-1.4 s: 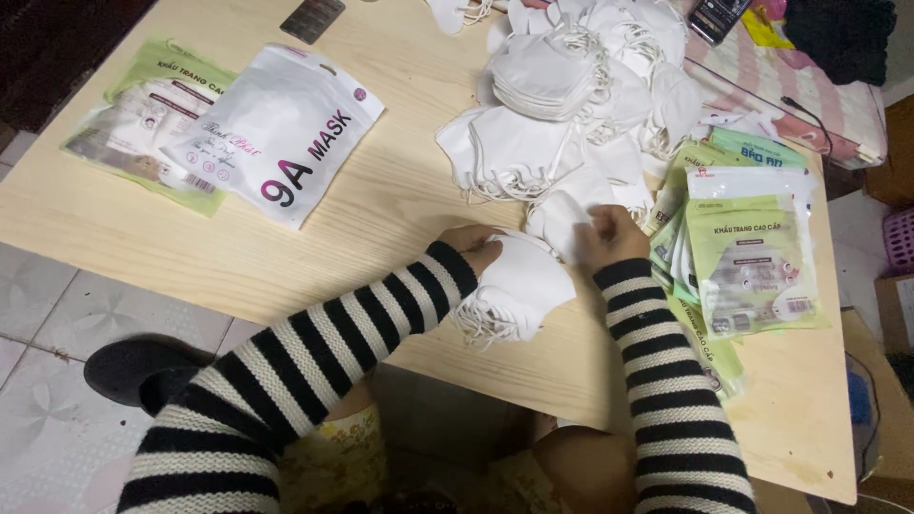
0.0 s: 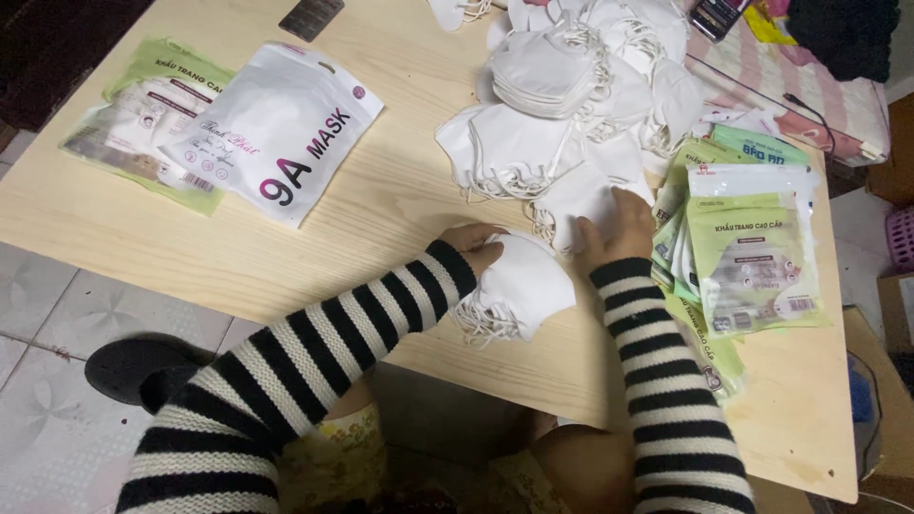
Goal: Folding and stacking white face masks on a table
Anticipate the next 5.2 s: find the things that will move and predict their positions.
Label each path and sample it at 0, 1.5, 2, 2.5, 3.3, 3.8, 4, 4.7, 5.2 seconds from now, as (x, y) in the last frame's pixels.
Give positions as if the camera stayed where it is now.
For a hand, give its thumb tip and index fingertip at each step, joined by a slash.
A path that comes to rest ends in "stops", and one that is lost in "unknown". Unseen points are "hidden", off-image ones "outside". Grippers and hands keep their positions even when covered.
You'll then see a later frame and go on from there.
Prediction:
thick stack of white masks: (517, 286) (510, 291) (516, 288) (517, 289) (525, 296) (533, 286) (538, 299) (666, 247) (674, 236)
white face mask: (583, 203) (524, 286) (524, 283) (525, 283) hidden hidden hidden hidden hidden
white face mask: hidden (583, 199) (583, 199) (583, 199) (518, 293) (511, 263) (500, 236) (507, 256) (507, 272)
left hand: (503, 243)/(506, 232) (508, 245)/(507, 233) (502, 252)/(506, 235) (499, 253)/(506, 211) (506, 251)/(504, 245) (472, 207)/(481, 210) (447, 190)/(457, 191) (474, 218)/(481, 204) (482, 235)/(488, 227)
right hand: (581, 219)/(615, 189) (536, 264)/(536, 261) (572, 223)/(618, 182) (613, 200)/(618, 199) (536, 273)/(535, 272) (536, 263)/(547, 239) (509, 281)/(533, 233) (616, 240)/(660, 196) (610, 234)/(625, 208)

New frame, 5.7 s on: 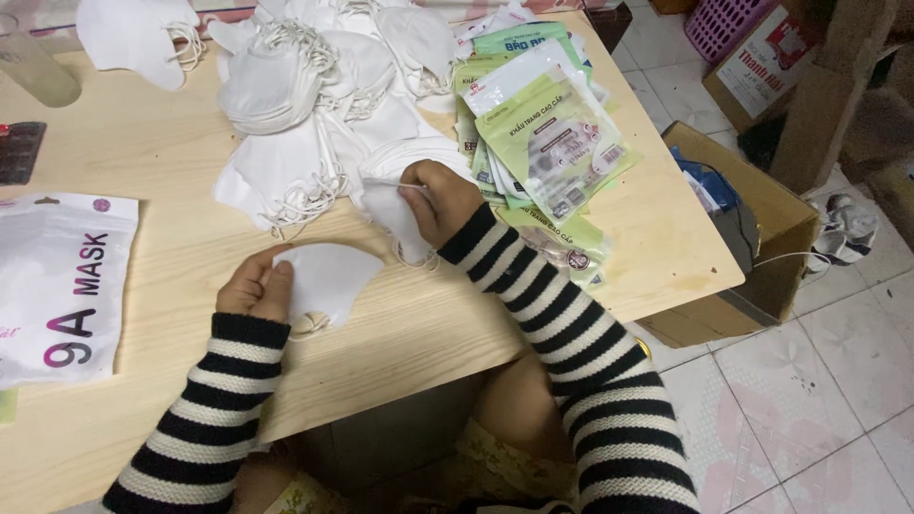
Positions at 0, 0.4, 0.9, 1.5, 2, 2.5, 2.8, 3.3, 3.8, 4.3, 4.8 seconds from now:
white face mask: (396, 214) (353, 286) (349, 296) (352, 293) (350, 296) (347, 294) (339, 289) hidden hidden hidden hidden
white face mask: hidden hidden hidden (419, 192) (419, 192) (413, 199) (398, 215) (351, 298) (350, 301) (356, 294) (351, 293)
left hand: (276, 263)/(281, 249) (294, 263)/(299, 250) (309, 267)/(313, 255) (310, 268)/(320, 262) (310, 268)/(318, 268) (301, 266)/(309, 267) (291, 263)/(300, 263) (310, 265)/(317, 262) (327, 268)/(326, 266) stops
right hand: (402, 186)/(402, 182) (354, 249)/(353, 238) (343, 266)/(345, 254) (352, 235)/(353, 225) (413, 214)/(431, 162) (418, 204)/(425, 181) (413, 185)/(414, 181) (341, 266)/(352, 257) (339, 268)/(348, 265) (419, 214)/(431, 163) (417, 213)/(423, 167)

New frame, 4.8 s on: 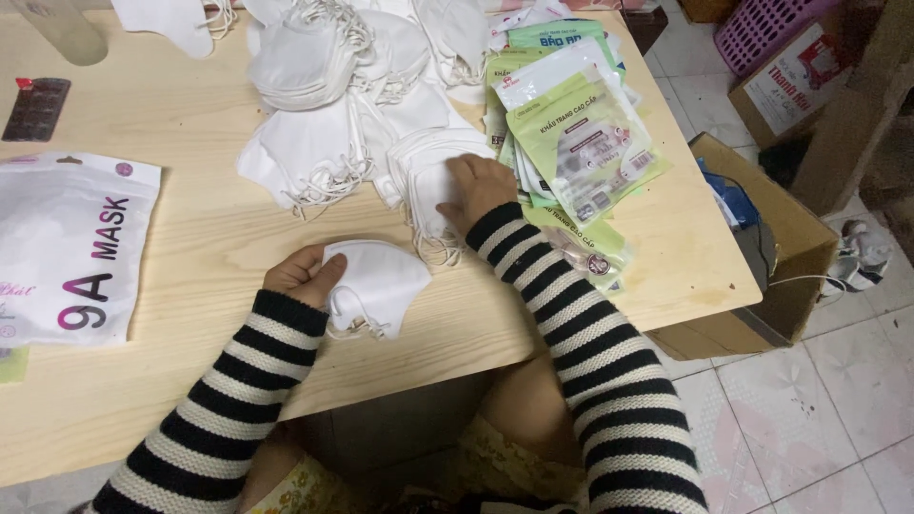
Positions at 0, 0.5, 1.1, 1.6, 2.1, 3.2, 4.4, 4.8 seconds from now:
white face mask: (441, 188) (441, 188) (401, 281) (382, 295) (383, 294) (376, 283) hidden hidden
white face mask: hidden hidden hidden hidden (452, 191) (428, 219) (383, 288) (390, 283)
right hand: (439, 205)/(449, 159) (441, 209)/(444, 164) (384, 243)/(384, 229) (364, 260)/(366, 255) (369, 252)/(369, 248) (436, 189)/(436, 183) (373, 234)/(378, 229) (444, 204)/(452, 158)

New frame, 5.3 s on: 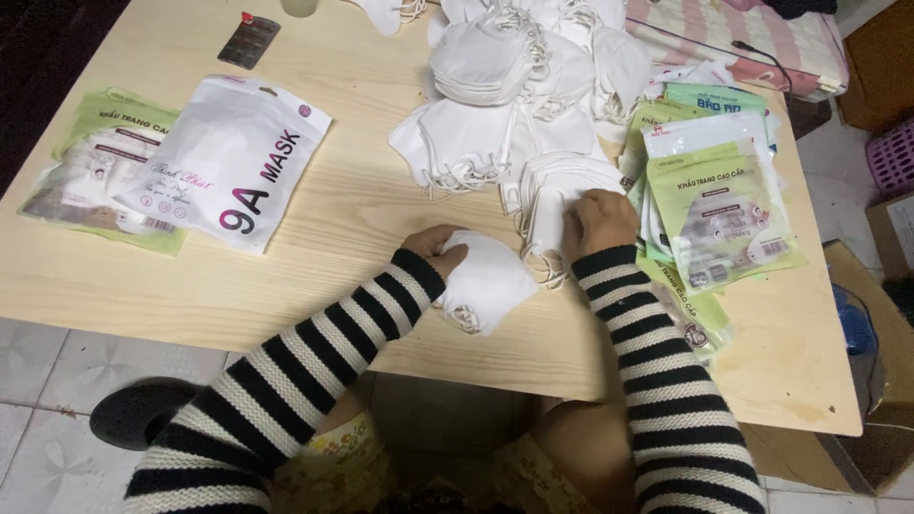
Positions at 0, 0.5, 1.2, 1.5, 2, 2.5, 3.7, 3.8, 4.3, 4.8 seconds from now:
white face mask: (563, 214) (512, 266) (482, 279) (486, 278) (486, 278) (487, 279) hidden hidden hidden hidden
white face mask: hidden hidden hidden hidden (567, 208) (567, 208) (519, 310) (506, 312) (490, 285) (489, 280)
white face mask: hidden hidden hidden hidden hidden hidden hidden hidden (575, 210) (555, 218)
right hand: (568, 219)/(577, 206) (511, 232)/(529, 215) (500, 235)/(506, 226) (554, 228)/(576, 194) (568, 224)/(578, 198) (563, 227)/(575, 194) (508, 288)/(507, 278) (493, 294)/(492, 286) (479, 259)/(488, 253) (557, 233)/(579, 194)

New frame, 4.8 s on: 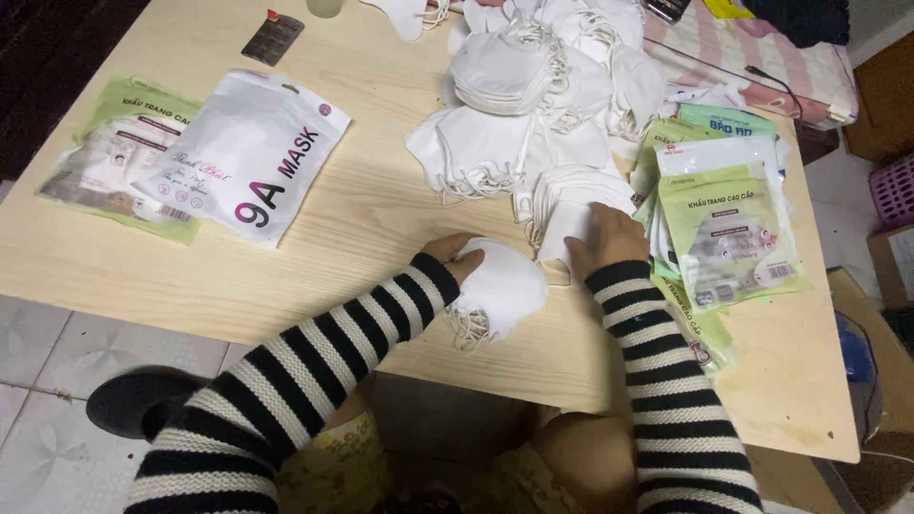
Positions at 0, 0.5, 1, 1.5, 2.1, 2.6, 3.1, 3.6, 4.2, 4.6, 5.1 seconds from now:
white face mask: (568, 228) (566, 233) (498, 289) (502, 289) (501, 290) hidden hidden hidden hidden hidden hidden
white face mask: hidden hidden hidden (582, 220) (581, 226) (552, 273) (500, 292) (503, 291) (505, 289) hidden hidden
white face mask: hidden hidden hidden hidden hidden hidden hidden (582, 221) (574, 222) (547, 252) (526, 277)
left hand: (482, 246)/(482, 236) (475, 240)/(477, 235) (478, 243)/(479, 236) (479, 253)/(478, 237) (475, 262)/(480, 219) (494, 247)/(489, 249) (476, 259)/(476, 260) (485, 258)/(481, 258) (481, 258)/(480, 262) (483, 242)/(477, 244) (508, 250)/(508, 263)
right hand: (569, 244)/(592, 206) (601, 214)/(606, 210) (512, 259)/(519, 253) (572, 232)/(595, 200) (572, 239)/(600, 218) (554, 260)/(564, 247) (523, 254)/(527, 249) (572, 241)/(606, 201) (587, 217)/(597, 206) (555, 233)/(558, 229) (524, 250)/(526, 245)

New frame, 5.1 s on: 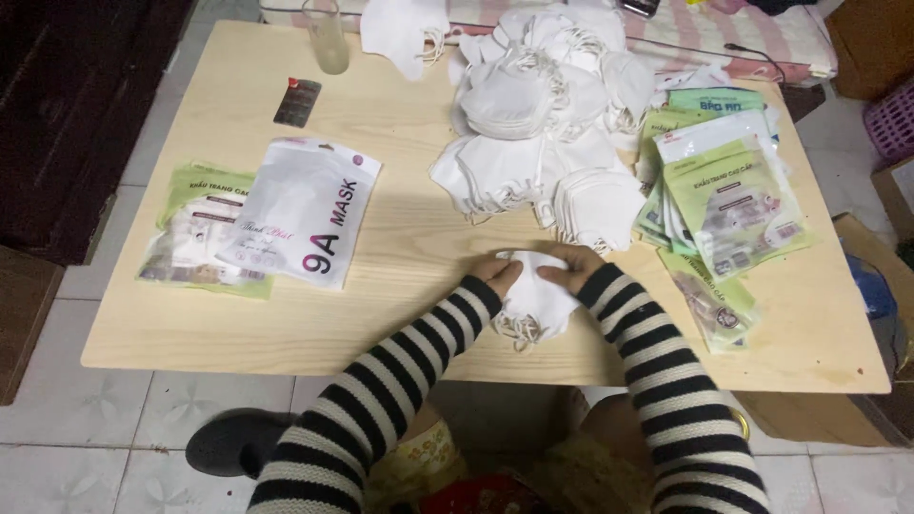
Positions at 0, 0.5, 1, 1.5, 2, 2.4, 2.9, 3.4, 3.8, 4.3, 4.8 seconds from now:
white face mask: (536, 293) (513, 293) (496, 291) (495, 290) hidden hidden hidden hidden hidden hidden hidden
white face mask: hidden hidden (556, 237) (565, 240) (516, 284) (500, 284) (509, 289) (496, 285) hidden hidden hidden
white face mask: hidden hidden hidden hidden hidden hidden (554, 232) (566, 235) (504, 282) (501, 282) (497, 287)
left hand: (521, 264)/(521, 277) (481, 270)/(482, 270) (464, 269)/(469, 269) (473, 266)/(474, 259) (469, 256)/(475, 250) (472, 260)/(478, 253) (470, 263)/(479, 258) (461, 261)/(468, 256) (465, 256)/(474, 252) (462, 259)/(469, 252) (465, 264)/(469, 255)
right hand: (534, 266)/(537, 262) (592, 220)/(607, 195) (552, 251)/(581, 212) (596, 228)/(607, 226) (540, 257)/(548, 245) (534, 244)/(541, 241) (550, 255)/(585, 217) (602, 224)/(613, 229) (537, 253)/(545, 248) (560, 243)/(577, 228) (552, 251)/(601, 197)

